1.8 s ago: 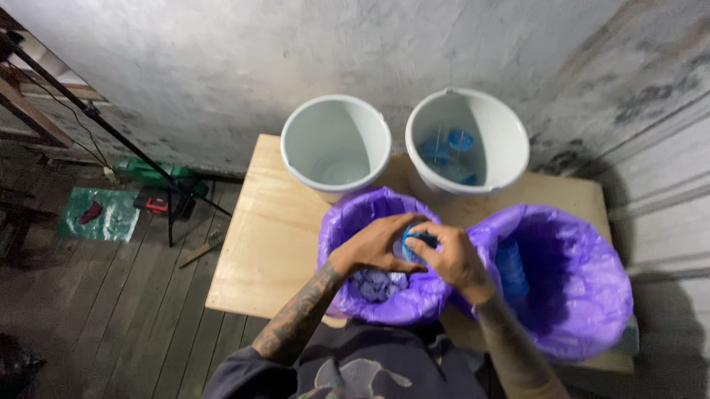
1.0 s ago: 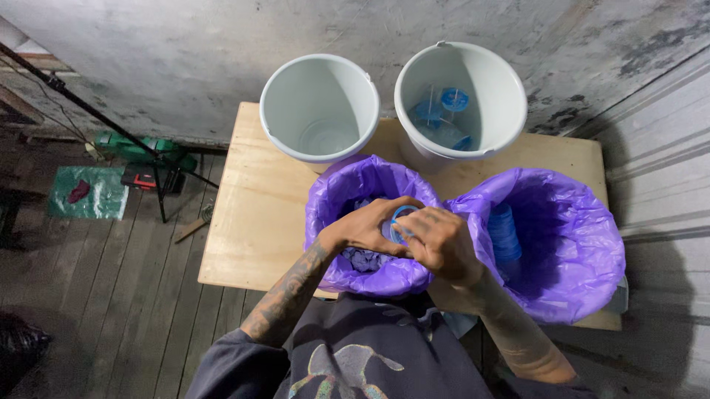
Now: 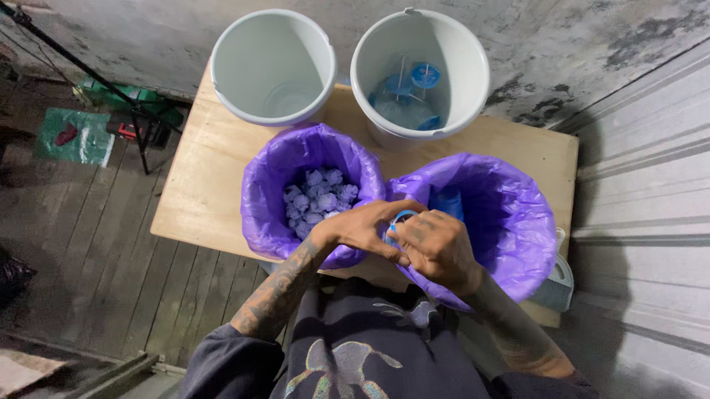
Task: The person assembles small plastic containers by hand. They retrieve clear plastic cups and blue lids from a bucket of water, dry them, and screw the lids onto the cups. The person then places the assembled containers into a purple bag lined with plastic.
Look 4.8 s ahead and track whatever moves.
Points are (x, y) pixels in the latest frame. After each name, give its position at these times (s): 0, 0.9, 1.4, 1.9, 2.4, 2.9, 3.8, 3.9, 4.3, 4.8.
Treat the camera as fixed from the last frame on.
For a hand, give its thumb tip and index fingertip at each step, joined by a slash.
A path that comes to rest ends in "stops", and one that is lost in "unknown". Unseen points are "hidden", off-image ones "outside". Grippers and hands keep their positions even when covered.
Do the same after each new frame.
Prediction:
clear plastic cup with blue rim: (399, 231) (450, 234) (467, 229) (447, 241) (467, 237) (494, 256) (490, 249) (474, 252) (493, 234) hidden
blue film cup lid: (404, 227) (476, 248) (503, 239) (537, 242) hidden hidden hidden hidden hidden hidden
left hand: (401, 266)/(426, 214) (451, 261)/(453, 261) (464, 264)/(474, 261) (436, 272)/(450, 267) (454, 255)/(451, 248) (486, 281)/(490, 267) (425, 252)/(427, 233) (423, 250)/(426, 232) (419, 243)/(422, 227) (409, 188)/(417, 169)
right hand: (398, 237)/(398, 232) (478, 251)/(478, 244) (502, 233)/(504, 231) (537, 233)/(526, 227) (485, 278)/(501, 229) (473, 294)/(488, 241) (492, 266)/(501, 231) (477, 272)/(485, 236) (499, 254)/(509, 223) (470, 222)/(473, 198)

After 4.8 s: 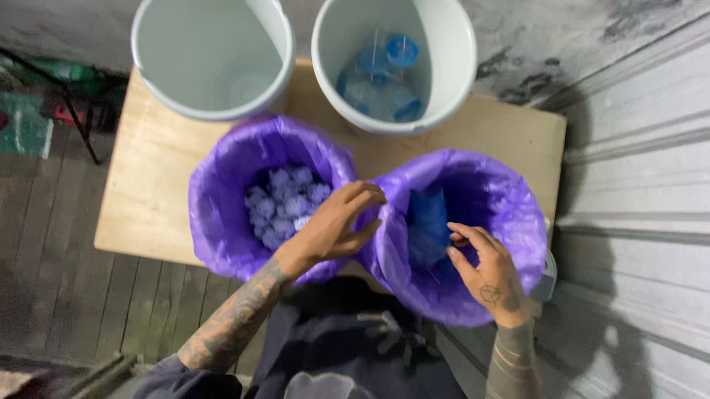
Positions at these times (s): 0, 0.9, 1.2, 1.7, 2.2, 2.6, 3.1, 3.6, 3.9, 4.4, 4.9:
clear plastic cup with blue rim: (401, 57) (401, 57) (389, 65) (389, 70) (387, 60) (389, 38) (393, 138) (369, 209) (360, 218) (409, 255) (425, 261)
blue film cup lid: (403, 51) (403, 51) (390, 61) (391, 64) (397, 46) (405, 24) (411, 133) (377, 207) (365, 215) (415, 255) (431, 261)
thin plastic straw: (403, 44) hidden hidden hidden hidden hidden (410, 153) (516, 223) (467, 244) (440, 282) hidden
left hand: (378, 223)/(385, 202) (344, 79)/(344, 75) (344, 79)/(343, 75) (344, 79)/(343, 76) (348, 75)/(347, 74) (360, 70)/(348, 18) (405, 174)/(396, 99) (379, 243)/(370, 180) (383, 257)/(361, 196) (419, 299)/(420, 227) (429, 302)/(427, 233)
right hand: (449, 250)/(451, 223) (385, 70)/(397, 28) (391, 70)/(397, 45) (390, 70)/(394, 72) (389, 54)/(391, 51) (395, 38)/(403, 26) (405, 175)/(416, 160) (575, 241)/(576, 237) (473, 253)/(472, 250) (447, 278)/(445, 272) (494, 291)/(495, 277)

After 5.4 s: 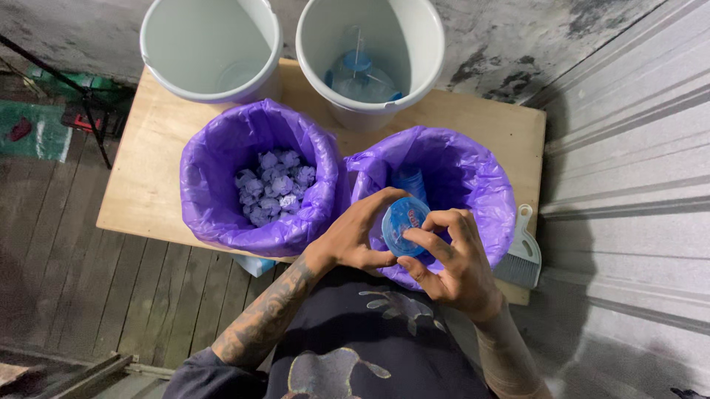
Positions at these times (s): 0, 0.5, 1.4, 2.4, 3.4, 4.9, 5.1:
clear plastic cup with blue rim: (402, 228) (395, 238) (399, 262) (367, 233) (277, 195) (248, 177) (241, 174)
blue film cup lid: (407, 226) (403, 237) (409, 265) (371, 231) (276, 192) (248, 176) (243, 173)
left hand: (395, 260)/(407, 197) (390, 269)/(409, 205) (391, 285)/(422, 252) (377, 257)/(384, 217) (267, 224)/(306, 188) (250, 205)/(272, 161) (247, 200)/(263, 152)
right hand: (399, 260)/(408, 233) (399, 263)/(400, 250) (402, 276)/(407, 273) (370, 218)/(376, 216) (273, 189)/(276, 187) (252, 179)/(248, 172) (250, 171)/(250, 163)

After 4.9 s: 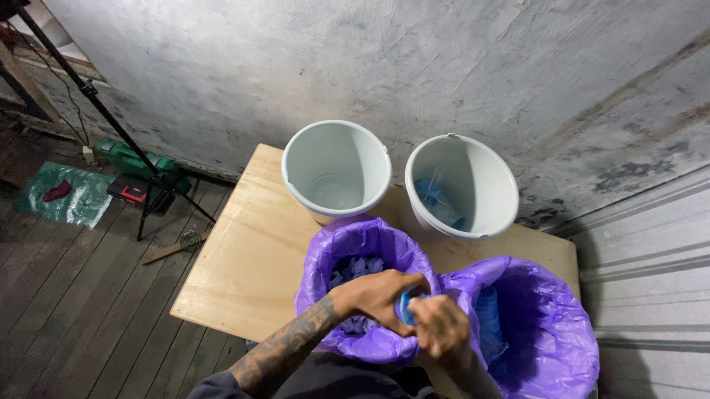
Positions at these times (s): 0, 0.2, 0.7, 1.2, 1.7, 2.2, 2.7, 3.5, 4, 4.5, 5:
clear plastic cup with blue rim: (406, 306) (407, 304) (407, 308) (412, 316) (430, 332) (498, 362) (540, 390) (551, 380) (554, 379) (557, 354) (557, 355)
blue film cup lid: (408, 306) (409, 304) (413, 306) (420, 311) (440, 327) (508, 359) (541, 391) (560, 382) (562, 377) (578, 361) (573, 358)
left hand: (412, 335)/(428, 293) (414, 332)/(429, 287) (409, 338)/(421, 290) (418, 341)/(426, 285) (433, 352)/(446, 304) (505, 390)/(523, 339) outside/(563, 363) outside/(568, 359) outside/(566, 350) (569, 387)/(569, 327) (560, 384)/(577, 329)
right hand: (413, 310)/(415, 303) (415, 302)/(419, 297) (407, 315)/(409, 305) (412, 317)/(410, 317) (430, 326)/(428, 332) (499, 353)/(499, 348) (536, 379)/(541, 375) (552, 383)/(544, 377) (556, 388)/(547, 384) (573, 356)/(571, 351) (557, 362)/(552, 359)

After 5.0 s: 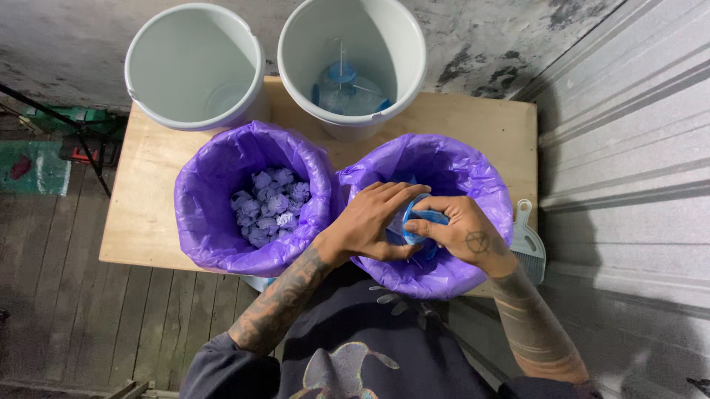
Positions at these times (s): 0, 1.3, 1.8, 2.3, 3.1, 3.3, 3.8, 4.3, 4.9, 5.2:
clear plastic cup with blue rim: (407, 219) (396, 231) (394, 222) (399, 222) (408, 222) (406, 231) (403, 238) (404, 226) (406, 237) (403, 230)
blue film cup lid: (426, 218) (413, 231) (413, 235) (423, 221) (418, 231) (423, 235) (411, 239) (408, 230) (419, 239) (411, 234)
left hand: (412, 248)/(426, 188) (397, 262)/(420, 211) (395, 252)/(420, 219) (408, 257)/(415, 184) (408, 250)/(426, 196) (408, 257)/(426, 202) (405, 264)/(427, 210) (409, 255)/(424, 207) (407, 265)/(429, 215) (405, 263)/(431, 220)
right hand: (408, 227)/(411, 225) (398, 243)/(393, 237) (393, 233)/(393, 227) (409, 225)/(407, 223) (401, 224)/(405, 216) (411, 244)/(414, 231) (403, 249)/(408, 244) (399, 235)/(406, 228) (407, 249)/(412, 241) (404, 242)/(409, 235)

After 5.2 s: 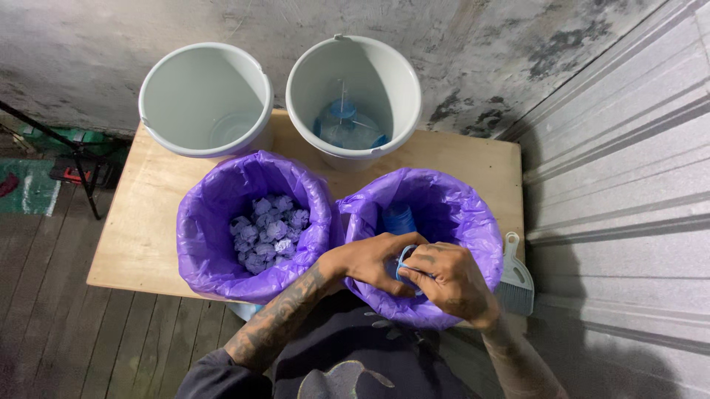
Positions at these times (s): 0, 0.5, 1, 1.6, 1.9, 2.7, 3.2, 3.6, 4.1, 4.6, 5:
clear plastic cup with blue rim: (403, 264) (404, 260) (421, 287) (390, 252) (348, 238) (194, 183) (227, 214) (268, 247) (335, 238) (362, 222) (422, 249)
blue film cup lid: (410, 267) (417, 265) (462, 273) (512, 266) (477, 267) (392, 259) (385, 279) (300, 263) (362, 262) (533, 286) (516, 277)
left hand: (404, 296)/(428, 255) (415, 292)/(428, 244) (428, 283)/(440, 276) (383, 262)/(383, 255) (345, 257)/(336, 246) (213, 206)/(183, 161) (233, 242)/(223, 196) (267, 276)/(253, 214) (337, 269)/(316, 204) (369, 247)/(352, 191) (422, 271)/(414, 227)
right hand: (404, 275)/(408, 269) (415, 266)/(416, 264) (460, 274)/(451, 268) (509, 247)/(497, 247) (497, 249)/(467, 249) (403, 235)/(394, 234) (400, 253)/(390, 253) (269, 278)/(286, 229) (328, 274)/(347, 229) (521, 273)/(516, 263) (503, 272)/(499, 256)

